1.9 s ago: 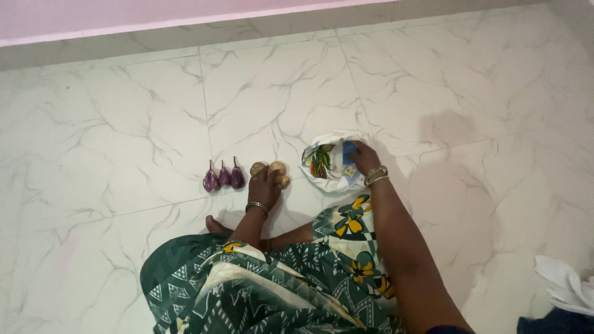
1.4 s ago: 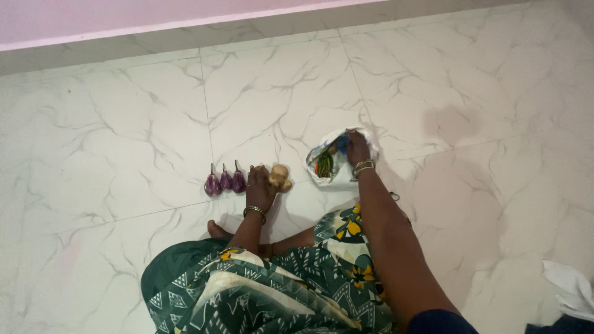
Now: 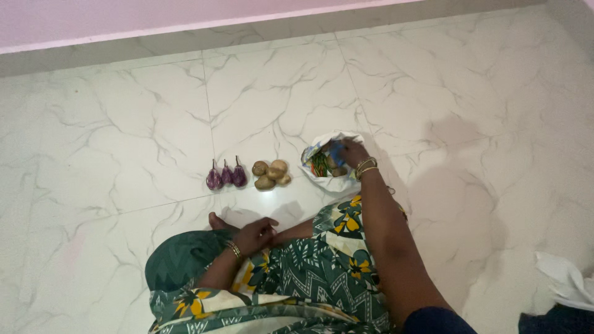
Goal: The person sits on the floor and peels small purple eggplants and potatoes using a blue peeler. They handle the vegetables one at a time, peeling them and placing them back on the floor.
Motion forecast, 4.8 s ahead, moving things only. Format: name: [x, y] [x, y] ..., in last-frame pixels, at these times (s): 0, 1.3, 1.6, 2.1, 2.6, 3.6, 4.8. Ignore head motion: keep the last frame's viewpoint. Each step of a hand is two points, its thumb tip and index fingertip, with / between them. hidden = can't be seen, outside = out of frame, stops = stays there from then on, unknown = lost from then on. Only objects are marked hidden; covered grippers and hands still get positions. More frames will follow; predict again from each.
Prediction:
blue peeler: [337, 152] [330, 157] [324, 163] [295, 191] [298, 201] [303, 214] [305, 201]
light tan oval potato: hidden hidden hidden [269, 205] [295, 223] [287, 274] [281, 223]
left hand: [274, 232]/[276, 223] [303, 264]/[302, 255] [299, 250]/[295, 240] [257, 197]/[270, 188] [300, 233]/[292, 204] [288, 286]/[290, 257] [284, 227]/[283, 218]
right hand: [338, 149]/[339, 139] [336, 153]/[332, 146] [331, 158]/[324, 147] [302, 181]/[296, 185] [286, 224]/[287, 219] [305, 221]/[309, 218] [310, 198]/[306, 193]

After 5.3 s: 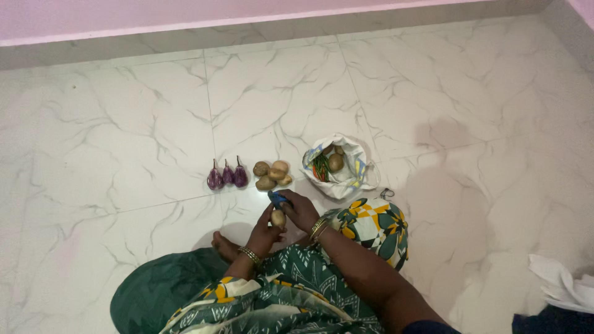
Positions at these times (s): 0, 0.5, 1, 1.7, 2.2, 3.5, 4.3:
blue peeler: [278, 199] [271, 199] [257, 207] [268, 206] [265, 209] [268, 211] [270, 210]
light tan oval potato: [278, 218] [271, 209] hidden hidden hidden [261, 209] [262, 210]
left hand: [280, 228]/[273, 204] [273, 214]/[264, 197] [262, 217]/[253, 197] [276, 221]/[271, 206] [269, 219]/[262, 203] stops
right hand: [282, 205]/[279, 192] [279, 208]/[271, 192] [268, 218]/[258, 199] [281, 213]/[268, 200] [276, 217]/[266, 203] stops

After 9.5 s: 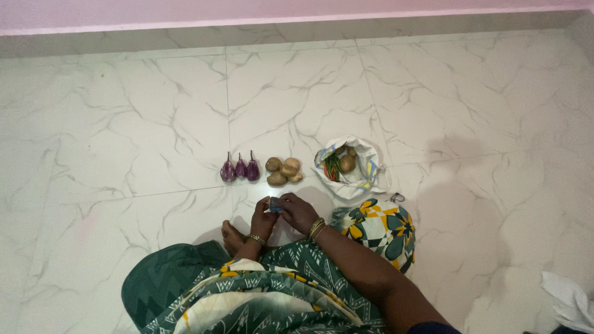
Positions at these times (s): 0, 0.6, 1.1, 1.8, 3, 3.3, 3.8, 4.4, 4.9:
blue peeler: [276, 205] [288, 199] [284, 205] [286, 201] [287, 200] [284, 206] [279, 204] [288, 202] [281, 206]
right hand: [283, 214]/[274, 200] [291, 202]/[287, 196] [286, 209]/[283, 198] [288, 206]/[283, 197] [289, 202]/[285, 195] [286, 206]/[284, 202] [284, 211]/[277, 198] [288, 203]/[284, 198] [285, 210]/[279, 199]

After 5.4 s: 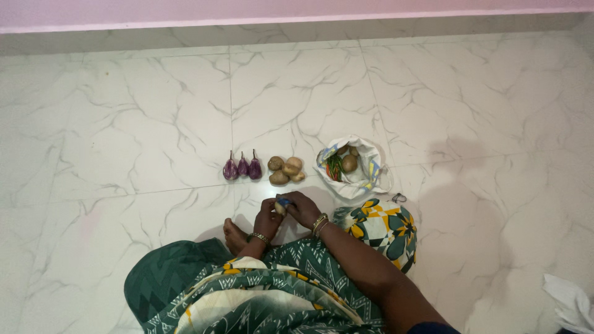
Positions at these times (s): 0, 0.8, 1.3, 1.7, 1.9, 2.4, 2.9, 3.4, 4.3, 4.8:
blue peeler: [283, 200] [289, 204] [276, 206] [283, 198] [290, 202] [274, 211] [288, 200] [287, 202] [290, 201] [281, 201]
right hand: [287, 207]/[281, 196] [291, 202]/[286, 199] [285, 211]/[274, 201] [289, 204]/[283, 196] [293, 200]/[287, 199] [284, 216]/[273, 206] [292, 199]/[286, 196] [289, 201]/[285, 195] [291, 200]/[288, 198] [284, 208]/[281, 198]

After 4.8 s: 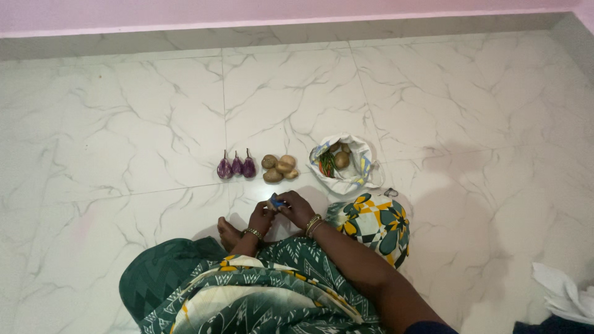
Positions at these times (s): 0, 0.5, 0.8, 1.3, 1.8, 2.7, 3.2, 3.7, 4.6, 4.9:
blue peeler: [277, 201] [285, 197] [285, 202] [281, 207] [345, 160] [362, 159] [347, 155] [349, 147] hidden hidden
light tan oval potato: [272, 204] [281, 206] [277, 203] [271, 202] [274, 203] [288, 185] [291, 180] stops
left hand: [276, 208]/[272, 201] [284, 213]/[280, 202] [279, 208]/[275, 200] [275, 206]/[270, 198] [275, 208]/[270, 197] [282, 190]/[283, 179] [286, 196]/[277, 180] [279, 224]/[275, 206] [276, 225]/[272, 209] [276, 229]/[272, 213]
right hand: [280, 208]/[277, 198] [288, 199]/[285, 195] [286, 201]/[284, 197] [284, 206]/[284, 200] [353, 158]/[353, 153] [367, 157]/[368, 152] [347, 161]/[347, 146] [352, 148]/[352, 142] [348, 142]/[359, 131] [348, 138]/[355, 133]

